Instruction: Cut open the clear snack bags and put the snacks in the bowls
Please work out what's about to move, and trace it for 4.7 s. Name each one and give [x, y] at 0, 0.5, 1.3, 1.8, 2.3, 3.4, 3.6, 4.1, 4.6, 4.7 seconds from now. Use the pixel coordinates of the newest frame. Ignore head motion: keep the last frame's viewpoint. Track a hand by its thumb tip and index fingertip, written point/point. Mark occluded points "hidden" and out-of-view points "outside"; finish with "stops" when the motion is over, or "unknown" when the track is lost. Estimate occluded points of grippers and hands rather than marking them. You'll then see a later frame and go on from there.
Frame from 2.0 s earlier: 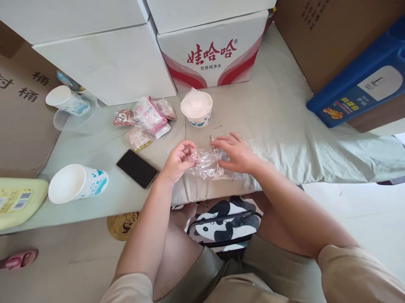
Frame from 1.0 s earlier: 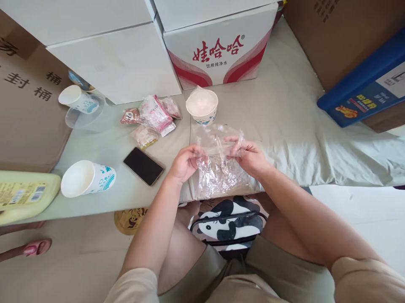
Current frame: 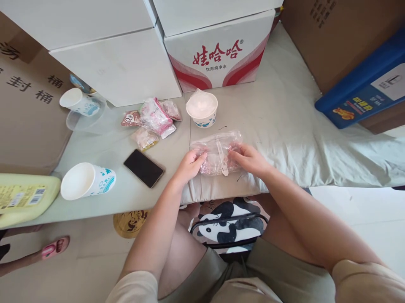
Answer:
clear plastic wrapper: [217, 154] [215, 156] [216, 158] [208, 104] hidden hidden hidden hidden hidden hidden
paper bowl stuffed with plastic wrap: [202, 109] [202, 109] [202, 109] [202, 109] [202, 113] [277, 39] stops
clear plastic bowl: [88, 115] [88, 115] [88, 115] [88, 115] [88, 115] [88, 115] [88, 115] [88, 115] [97, 126] [94, 126]
left hand: [211, 155]/[209, 152] [201, 152]/[199, 150] [212, 155]/[219, 150] [206, 159]/[210, 162] [198, 166]/[203, 169] [209, 160]/[212, 164] [208, 161]/[213, 165] [200, 168]/[207, 168] [175, 172]/[182, 173] [175, 173]/[182, 173]
right hand: [225, 155]/[227, 153] [230, 149]/[233, 151] [220, 161]/[226, 155] [215, 119]/[215, 117] [190, 110]/[193, 110] [266, 124]/[272, 114] [258, 130]/[268, 136] [151, 148]/[164, 146] [101, 139]/[105, 137] [94, 140]/[102, 138]

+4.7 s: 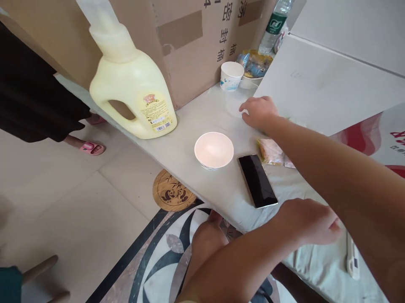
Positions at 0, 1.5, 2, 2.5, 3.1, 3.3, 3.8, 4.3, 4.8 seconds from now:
clear plastic bowl: [240, 101] outside stops
pink wafer snack packs: [309, 142] [309, 142] [299, 140] [394, 218] [382, 247] [377, 238] [351, 223] [366, 241] [375, 245]
clear plastic wrapper: [308, 137] [308, 137] [298, 136] [386, 209] [385, 251] [382, 245] [355, 248] [372, 245] [382, 246]
left hand: [337, 228]/[331, 229] [355, 253]/[348, 255] [348, 252]/[339, 246] unknown
right hand: [239, 114]/[239, 115] [311, 165]/[311, 145] [295, 160]/[292, 146] outside [388, 271]/[372, 267] [394, 287]/[378, 263] [349, 269]/[352, 253] [372, 263]/[373, 272] [372, 257]/[392, 278]

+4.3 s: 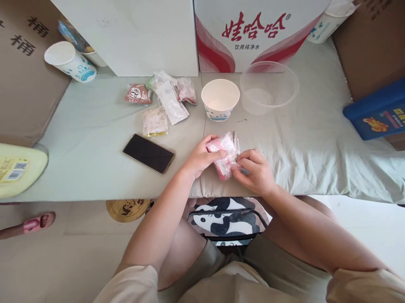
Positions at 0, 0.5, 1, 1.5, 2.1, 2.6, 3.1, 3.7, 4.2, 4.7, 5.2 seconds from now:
pink wafer snack packs: [223, 155] [229, 153] [229, 152] [216, 142] [216, 135] [220, 136] [198, 130] [221, 152] [222, 144] [223, 145] [225, 150]
clear plastic wrapper: [225, 155] [230, 152] [232, 152] [216, 142] [217, 135] [221, 136] [198, 130] [223, 153] [220, 144] [219, 147] [221, 151]
white utility knife: [237, 143] [237, 143] [237, 143] [237, 143] [250, 140] [232, 142] [243, 146] [264, 137] stops
left hand: [231, 153]/[221, 141] [237, 165]/[230, 138] [234, 161]/[227, 137] [221, 148]/[210, 127] [221, 141]/[210, 123] [225, 146]/[216, 124] [203, 134]/[190, 120] [217, 148]/[215, 133] [199, 136]/[199, 129] [206, 143]/[205, 140] [211, 145]/[210, 149]
right hand: [232, 166]/[237, 172] [235, 161]/[247, 167] [246, 151]/[246, 157] [236, 154]/[236, 146] [249, 147]/[243, 139] [236, 150]/[231, 147] [245, 146]/[238, 147] [235, 167]/[230, 154] [251, 150]/[244, 140] [243, 154]/[237, 153] [237, 157]/[234, 154]

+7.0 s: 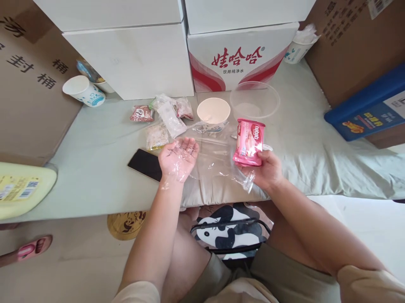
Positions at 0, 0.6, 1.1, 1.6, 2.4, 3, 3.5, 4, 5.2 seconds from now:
pink wafer snack packs: [249, 142] [278, 136] [266, 83] [255, 113] stops
clear plastic wrapper: [212, 154] [204, 150] [201, 159] [198, 162] [206, 162] [224, 156] [219, 165] [225, 161] [211, 173]
left hand: [177, 142]/[181, 142] [166, 142]/[168, 143] [172, 143]/[171, 147] [170, 144]/[171, 149] [181, 145]/[179, 148] [214, 185]/[218, 173] [189, 166]/[192, 164] [197, 175]/[200, 172] [176, 155]/[172, 152]
right hand: [254, 151]/[242, 146] [268, 148]/[258, 137] [269, 92]/[269, 86] [253, 98]/[252, 98] [230, 188]/[223, 179] [244, 173]/[244, 170] [250, 164]/[250, 163] [251, 164]/[251, 171] [238, 173]/[242, 179]

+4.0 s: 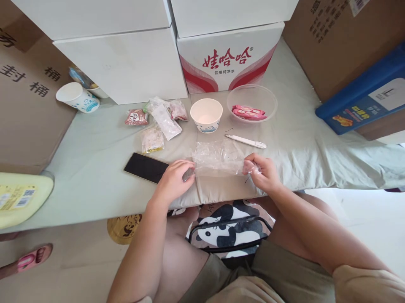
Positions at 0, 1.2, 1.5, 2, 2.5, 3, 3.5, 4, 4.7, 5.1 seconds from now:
clear plastic wrapper: [219, 160] [206, 173] [217, 161] [224, 156] [225, 155] [224, 154] [222, 160] [218, 151] [226, 155] [225, 156]
left hand: [192, 175]/[195, 172] [170, 157]/[166, 154] [205, 183]/[209, 177] [196, 176]/[200, 178] [197, 171]/[198, 174] [190, 159]/[189, 161] [182, 151]/[184, 155] [173, 145]/[174, 148] [197, 159]/[202, 162] [193, 155]/[198, 156]
right hand: [244, 161]/[245, 169] [233, 171]/[237, 177] [242, 153]/[246, 164] [253, 146]/[256, 158] [255, 146]/[259, 155] [255, 148]/[258, 156] [260, 141]/[261, 145] [255, 151]/[261, 139] [258, 143]/[262, 141] [256, 147]/[257, 143]

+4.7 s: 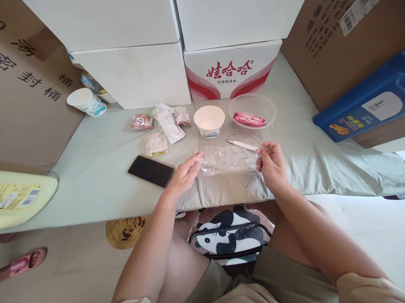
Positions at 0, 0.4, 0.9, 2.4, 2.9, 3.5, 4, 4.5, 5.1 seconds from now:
clear plastic wrapper: [228, 160] [227, 160] [223, 163] [239, 164] [237, 162] [237, 167] [239, 173] [236, 161] [240, 165]
left hand: [200, 163]/[205, 165] [196, 159]/[201, 160] [199, 157]/[195, 156] [240, 159]/[237, 154] [225, 158]/[226, 150] [223, 149]/[223, 161] [231, 170]/[233, 154] [229, 158]/[230, 154] [223, 154]/[223, 162]
right hand: [259, 148]/[263, 147] [257, 152]/[258, 148] [253, 159]/[248, 152] [248, 157]/[248, 155] [246, 159]/[247, 149] [249, 161]/[245, 166] [241, 165]/[240, 152] [244, 158]/[243, 155] [262, 154]/[253, 162]

